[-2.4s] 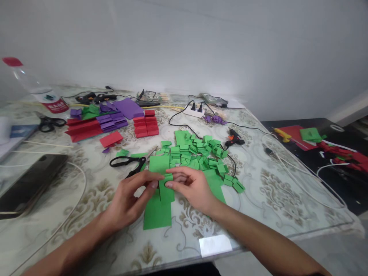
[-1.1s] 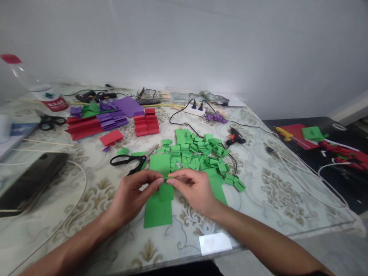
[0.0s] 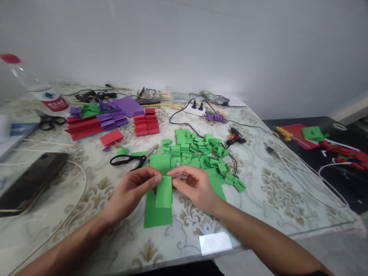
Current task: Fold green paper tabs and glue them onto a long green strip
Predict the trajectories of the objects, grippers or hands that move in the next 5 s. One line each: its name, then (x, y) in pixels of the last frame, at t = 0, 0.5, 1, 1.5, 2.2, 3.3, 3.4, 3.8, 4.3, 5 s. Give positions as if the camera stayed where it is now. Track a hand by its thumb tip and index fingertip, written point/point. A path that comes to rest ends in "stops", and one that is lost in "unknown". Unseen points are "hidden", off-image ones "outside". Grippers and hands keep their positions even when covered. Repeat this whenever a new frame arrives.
left hand: (161, 177)/(162, 182) (162, 177)/(162, 184) (163, 179)/(164, 185) (161, 182)/(163, 182) (161, 183)/(164, 185) (163, 184)/(164, 190) (161, 183)/(161, 189) (159, 183)/(159, 189) (159, 183)/(159, 189) (156, 182)/(155, 188)
right hand: (170, 181)/(168, 177) (171, 183)/(168, 178) (172, 181)/(167, 180) (168, 181)/(167, 180) (169, 182)/(168, 183) (169, 186)/(169, 187) (170, 185)/(170, 186) stops

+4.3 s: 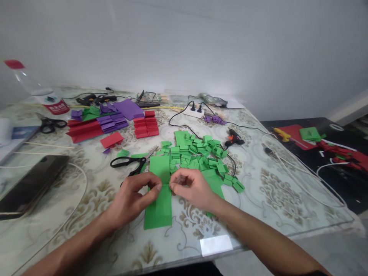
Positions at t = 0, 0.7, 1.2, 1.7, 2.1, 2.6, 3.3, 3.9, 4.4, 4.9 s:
folded green paper strip: (164, 196) (164, 196) (165, 186) (164, 186) (164, 184) (163, 181) (162, 181) (160, 178) (163, 180) (164, 187)
left hand: (159, 185)/(159, 191) (156, 183)/(155, 189) (156, 175)/(155, 183) (156, 174)/(156, 184) (160, 181)/(162, 183) (156, 176)/(154, 179) (158, 177)/(155, 179) (158, 177)/(160, 170) (161, 177)/(157, 174) (160, 179)/(158, 179)
right hand: (169, 187)/(171, 187) (168, 185)/(170, 186) (173, 179)/(165, 170) (170, 192)/(162, 177) (168, 177)/(168, 177) (163, 193)/(165, 169) (166, 185)/(167, 171) (168, 184)/(169, 164) (167, 188)/(167, 173) (163, 187)/(163, 183)

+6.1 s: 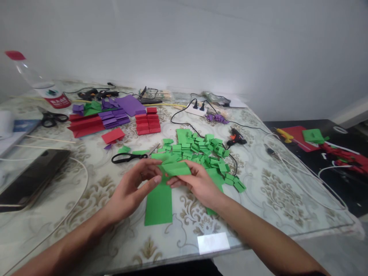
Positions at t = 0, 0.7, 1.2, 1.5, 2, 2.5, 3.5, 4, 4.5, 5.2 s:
folded green paper strip: (175, 170) (169, 176) (162, 173) (162, 177) (162, 179) (165, 179) (165, 175) (167, 173) stops
left hand: (160, 176)/(162, 165) (158, 185)/(164, 170) (161, 176)/(160, 178) (158, 172)/(148, 170) (159, 175)/(158, 174) (161, 183)/(162, 181) (161, 177)/(158, 176) (162, 176)/(157, 174) (166, 180)/(161, 172) (165, 176)/(163, 177)
right hand: (174, 173)/(172, 170) (173, 183)/(179, 191) (170, 176)/(170, 178) (165, 192)/(172, 179) (165, 187)/(164, 183) (166, 184)/(166, 179) (169, 181)/(172, 176) (170, 178)/(176, 173) (170, 178)/(175, 175) (169, 178)/(176, 176)

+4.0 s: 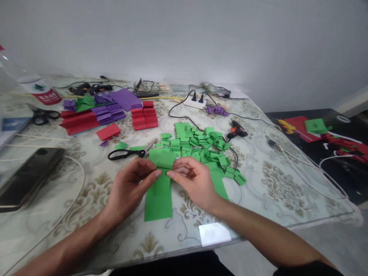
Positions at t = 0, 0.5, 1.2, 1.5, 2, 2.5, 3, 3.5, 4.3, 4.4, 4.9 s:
left hand: (160, 172)/(155, 170) (164, 175)/(159, 168) (163, 172)/(161, 173) (162, 174)/(160, 174) (157, 172)/(154, 171) (161, 173)/(154, 174) (161, 176)/(163, 169) (163, 181)/(166, 168) (159, 175)/(158, 166) (159, 175)/(159, 169) (157, 177)/(160, 178)
right hand: (168, 174)/(174, 168) (168, 174)/(173, 170) (167, 174)/(174, 171) (165, 177)/(168, 175) (165, 180)/(166, 182) (161, 185)/(163, 182) (163, 182)/(164, 175) (165, 179)/(164, 175) (167, 176)/(168, 173) (166, 177)/(166, 175) (167, 178)/(166, 178)

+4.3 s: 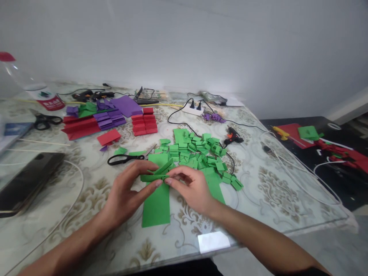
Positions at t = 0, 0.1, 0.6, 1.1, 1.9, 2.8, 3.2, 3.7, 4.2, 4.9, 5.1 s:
folded green paper strip: (159, 174) (159, 174) (161, 175) (159, 179) (164, 184) (161, 188) (164, 182) (160, 182) (157, 179) (161, 179) (162, 177)
left hand: (158, 180)/(157, 170) (158, 180)/(158, 174) (156, 182)/(159, 183) (157, 182)/(159, 184) (159, 181)/(158, 185) (158, 177)/(155, 186) (149, 176)/(153, 176) (150, 183)/(155, 181) (150, 167)/(150, 169) (158, 178)/(162, 174) (158, 181)/(157, 181)
right hand: (165, 180)/(166, 177) (165, 182)/(165, 180) (165, 183)/(164, 183) (161, 187)/(164, 179) (166, 182)/(170, 171) (171, 184)/(161, 176) (170, 177)/(165, 174) (163, 192)/(161, 171) (164, 184)/(163, 184) (165, 177)/(167, 176) (167, 179)/(168, 176)

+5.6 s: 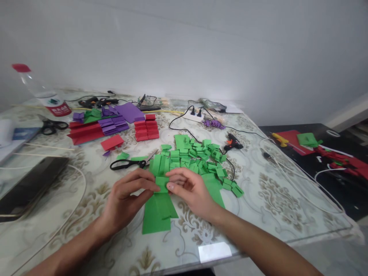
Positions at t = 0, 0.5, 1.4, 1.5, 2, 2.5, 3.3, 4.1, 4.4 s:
folded green paper strip: (163, 185) (166, 180) (170, 176) (170, 175) (169, 176) (169, 176) (171, 174) (166, 175) (166, 176)
left hand: (154, 186)/(160, 191) (166, 197)/(160, 183) (166, 205)/(166, 172) (165, 203)/(166, 173) (163, 201)/(166, 181) (162, 193)/(163, 182) (158, 186)/(160, 187) (158, 182)/(162, 176) (159, 182)/(163, 179)
right hand: (167, 185)/(166, 177) (169, 182)/(169, 181) (171, 182)/(169, 167) (171, 181)/(170, 166) (173, 176)/(172, 166) (173, 176)/(172, 165) (175, 172)/(175, 164) (169, 181)/(167, 171) (168, 182)/(166, 174)

